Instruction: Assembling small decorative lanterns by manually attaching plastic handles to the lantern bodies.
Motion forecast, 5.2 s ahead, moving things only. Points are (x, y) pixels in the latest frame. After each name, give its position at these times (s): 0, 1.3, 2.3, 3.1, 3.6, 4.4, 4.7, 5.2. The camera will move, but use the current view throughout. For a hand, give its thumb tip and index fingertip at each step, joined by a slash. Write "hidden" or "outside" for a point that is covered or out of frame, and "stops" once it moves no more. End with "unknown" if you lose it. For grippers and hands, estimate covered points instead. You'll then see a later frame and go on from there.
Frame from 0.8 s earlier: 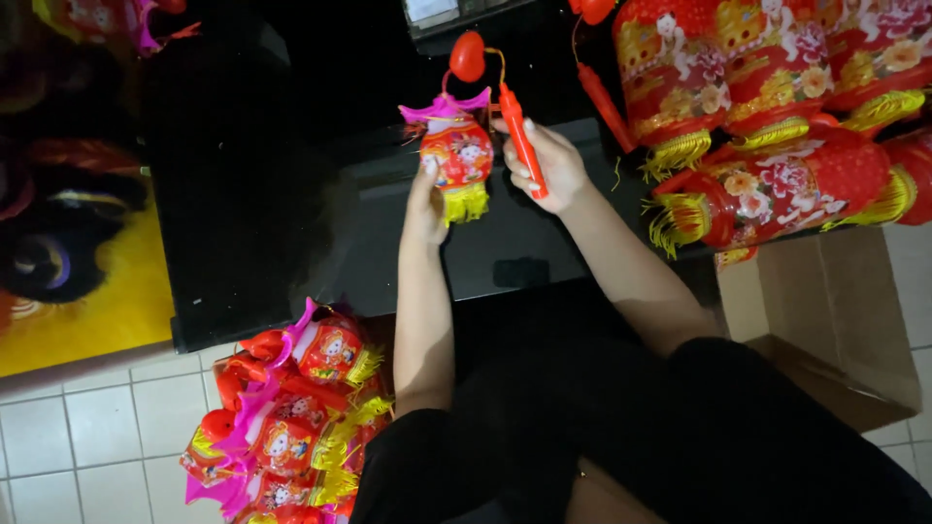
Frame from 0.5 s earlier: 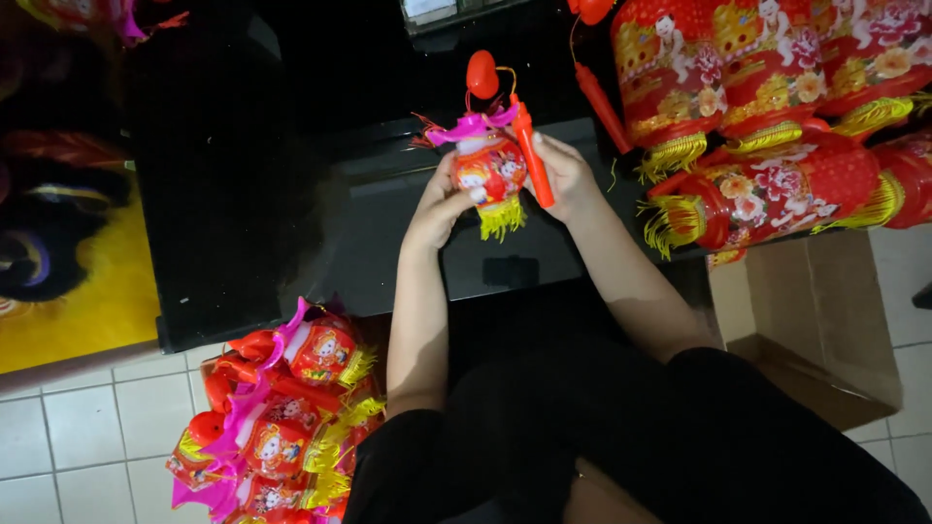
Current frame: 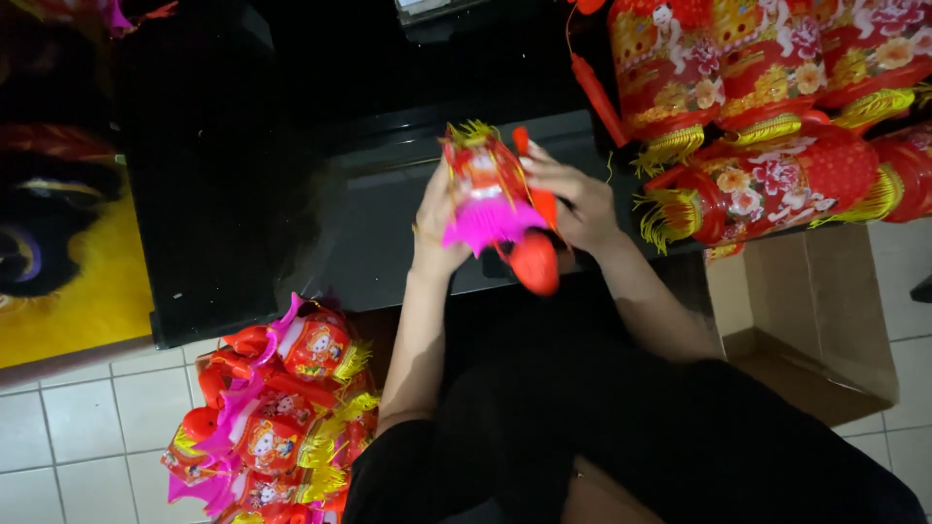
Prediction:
small red lantern with pink top and yellow tassel: (486, 186) (466, 188) (397, 126) stops
red plastic tube handle: (536, 180) (546, 186) (533, 155) (523, 161) (517, 147) stops
left hand: (489, 214)/(468, 171) (422, 180)/(500, 186) (529, 145)/(520, 111) (519, 154)/(519, 126) (489, 131)/(488, 115) (494, 131)/(493, 116) (496, 133)/(496, 119) (489, 126)/(494, 116)
right hand: (531, 202)/(524, 182) (552, 163)/(527, 174) (533, 149)/(535, 146) (524, 161)/(521, 155) (536, 158)/(537, 141) (539, 152)/(550, 145) (562, 145)/(557, 136) (538, 158)/(548, 145)

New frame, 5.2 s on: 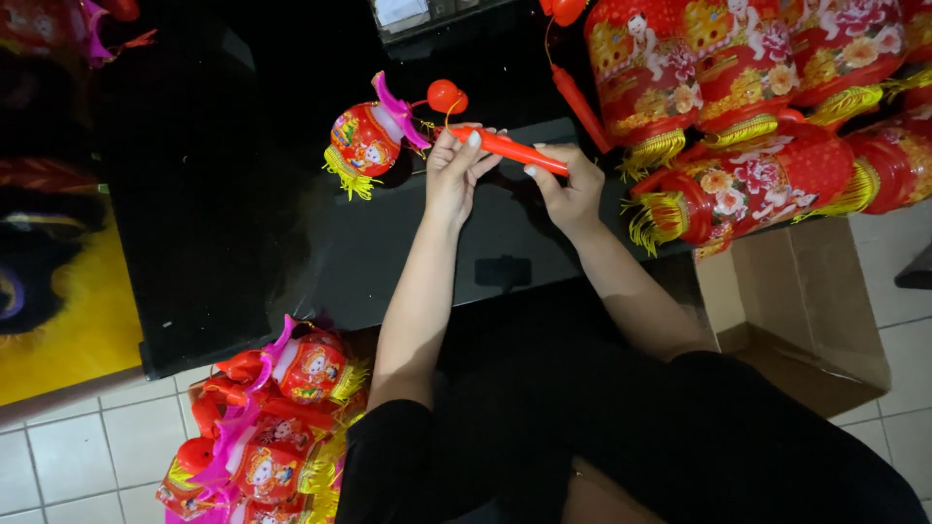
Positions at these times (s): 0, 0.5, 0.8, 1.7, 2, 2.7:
red plastic tube handle: (511, 150) (494, 159) (480, 176) (486, 174) (513, 118) (491, 160)
small white and blue battery: hidden hidden hidden (468, 170) (510, 126) (486, 115)
left hand: (476, 132)/(480, 122) (464, 124)/(471, 134) (432, 117)/(467, 137) (428, 118)/(454, 142) (444, 117)/(452, 121) (451, 126)/(454, 115)
right hand: (526, 162)/(536, 148) (522, 183)/(506, 174) (496, 182)/(489, 176) (471, 183)/(482, 172) (499, 124)/(515, 110) (501, 177)/(502, 170)

